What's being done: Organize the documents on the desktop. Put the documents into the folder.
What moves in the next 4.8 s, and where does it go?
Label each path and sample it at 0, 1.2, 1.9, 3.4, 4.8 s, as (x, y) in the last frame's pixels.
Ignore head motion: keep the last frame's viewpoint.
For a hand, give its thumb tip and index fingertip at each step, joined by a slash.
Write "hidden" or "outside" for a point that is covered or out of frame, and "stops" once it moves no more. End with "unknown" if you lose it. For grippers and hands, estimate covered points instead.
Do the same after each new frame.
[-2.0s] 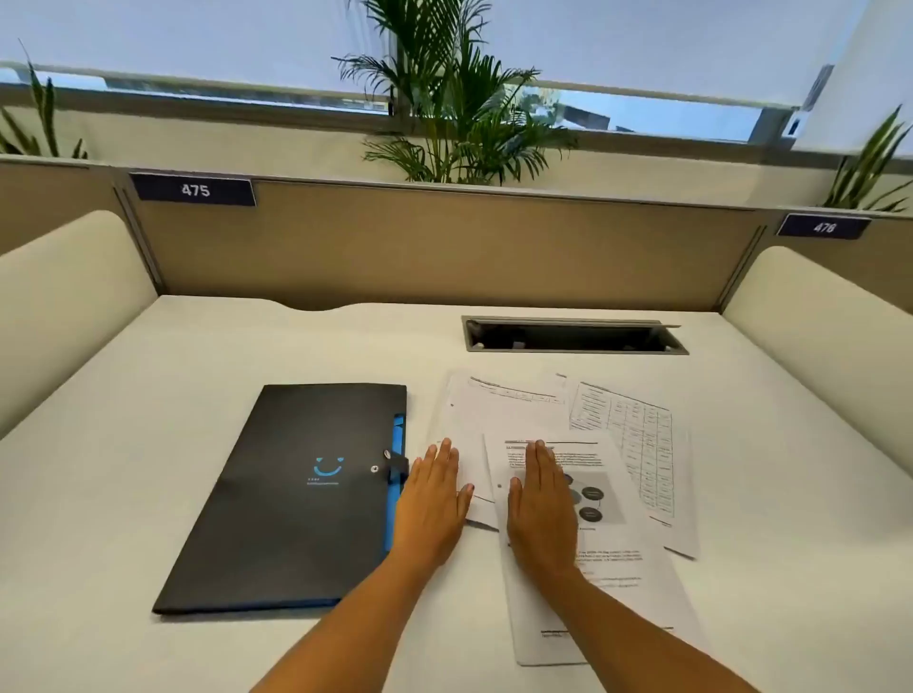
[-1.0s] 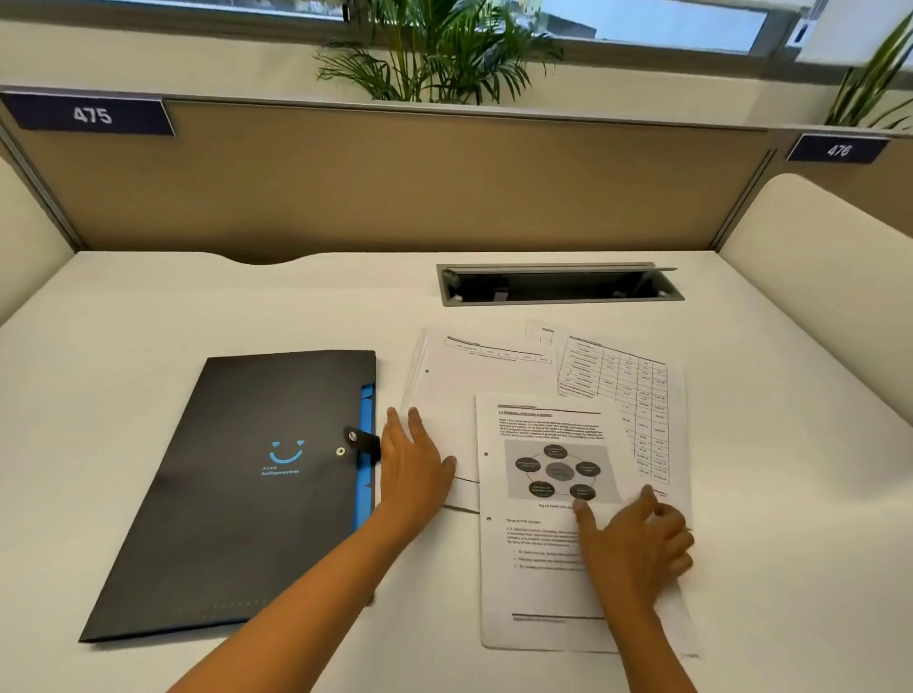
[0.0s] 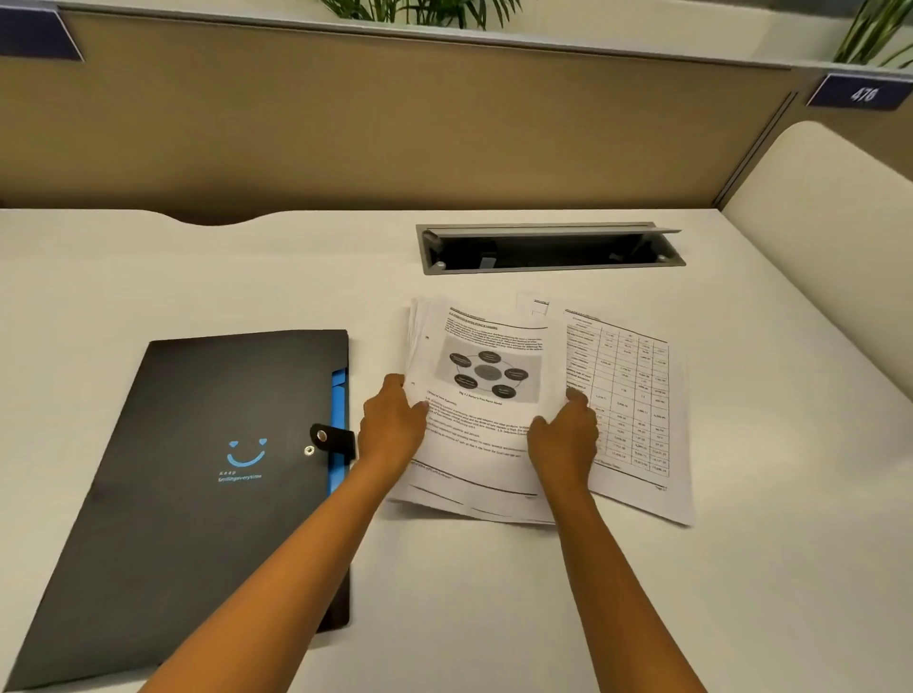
paper stack with circle diagram: (485, 403) (532, 408) (471, 330) (479, 341) (461, 437)
left hand: (425, 398)/(401, 378) (480, 393)/(455, 380) (368, 313)/(359, 295) (372, 392)/(377, 381) (305, 518)/(252, 488)
right hand: (542, 420)/(569, 392) (595, 421)/(611, 426) (564, 350)/(569, 342) (550, 411)/(549, 392) (525, 494)/(521, 470)

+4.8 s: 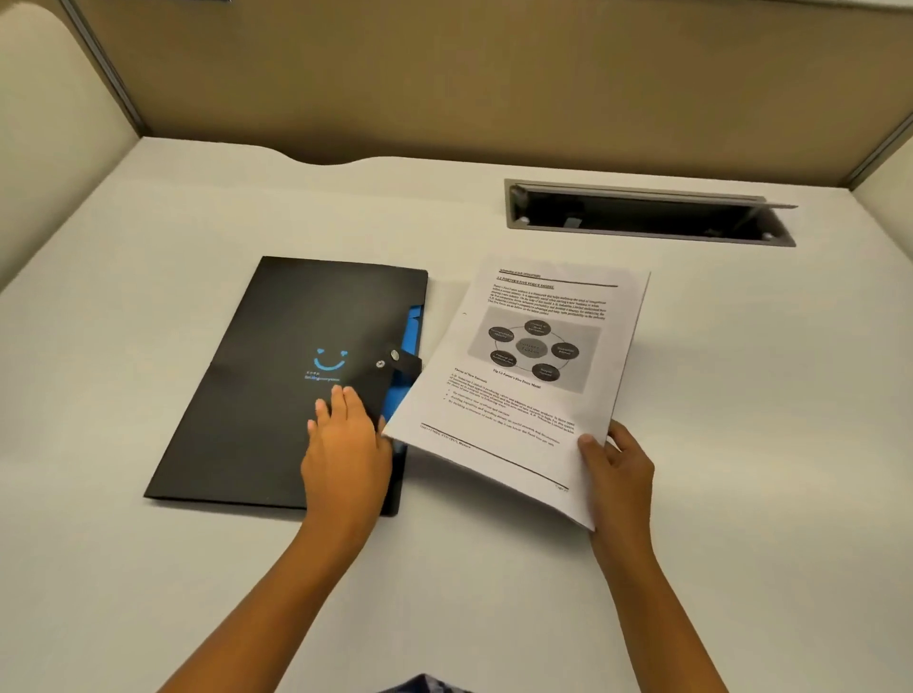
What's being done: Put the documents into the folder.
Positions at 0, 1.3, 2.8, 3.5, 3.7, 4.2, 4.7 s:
black and blue smiley folder: (297, 380) (298, 370) (302, 369) (293, 333) (283, 329) (293, 329) (325, 341)
paper stack with circle diagram: (528, 376) (544, 324) (519, 332) (448, 301) (444, 299) (396, 312) (375, 255)
left hand: (382, 421)/(340, 389) (334, 355)/(328, 355) (334, 352)/(324, 344) (232, 319)/(242, 368) (224, 311)/(231, 343) (241, 316)/(260, 345) (259, 318)/(283, 347)
right hand: (583, 439)/(581, 417) (603, 391)/(609, 375) (571, 399)/(578, 381) (524, 352)/(523, 328) (523, 346)/(522, 323) (447, 310)/(455, 285) (368, 330)/(360, 298)

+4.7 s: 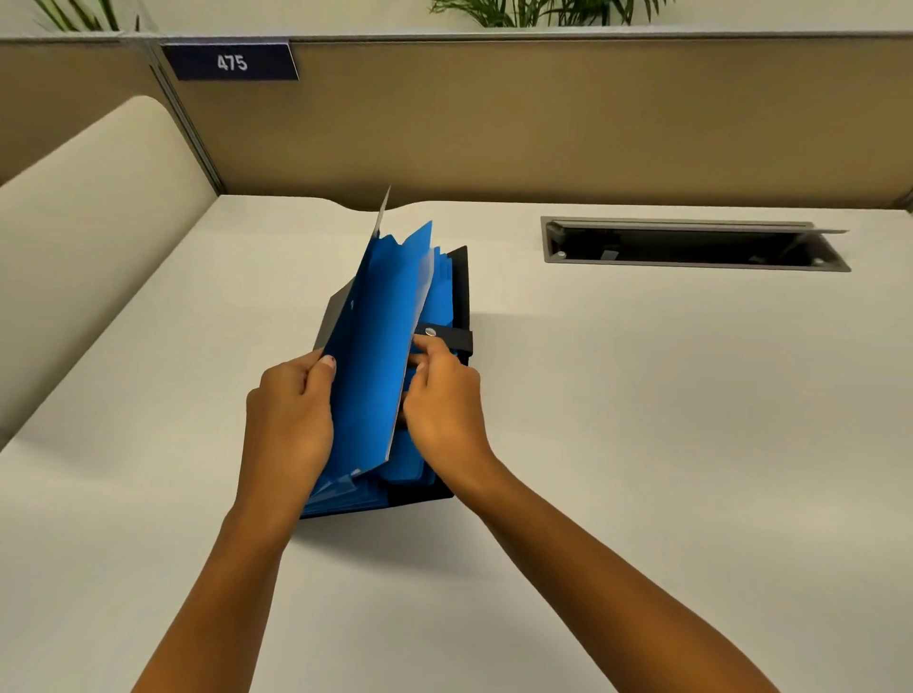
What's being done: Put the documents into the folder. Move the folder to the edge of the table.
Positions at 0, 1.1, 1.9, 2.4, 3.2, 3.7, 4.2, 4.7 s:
black and blue smiley folder: (379, 372) (382, 408) (389, 407) (387, 406) (383, 402) (384, 405) (407, 372) (458, 227)
left hand: (325, 350)/(345, 376) (424, 414)/(414, 380) (453, 448)/(437, 403) (453, 452)/(436, 407) (402, 414)/(402, 394) (324, 421)/(285, 410) (327, 382)/(301, 372) (384, 274)/(377, 249)
right hand: (418, 361)/(410, 331) (500, 407)/(509, 375) (477, 418)/(477, 386) (444, 450)/(461, 411) (480, 417)/(491, 378) (462, 437)/(488, 406) (488, 404)/(514, 357) (532, 267)/(553, 225)

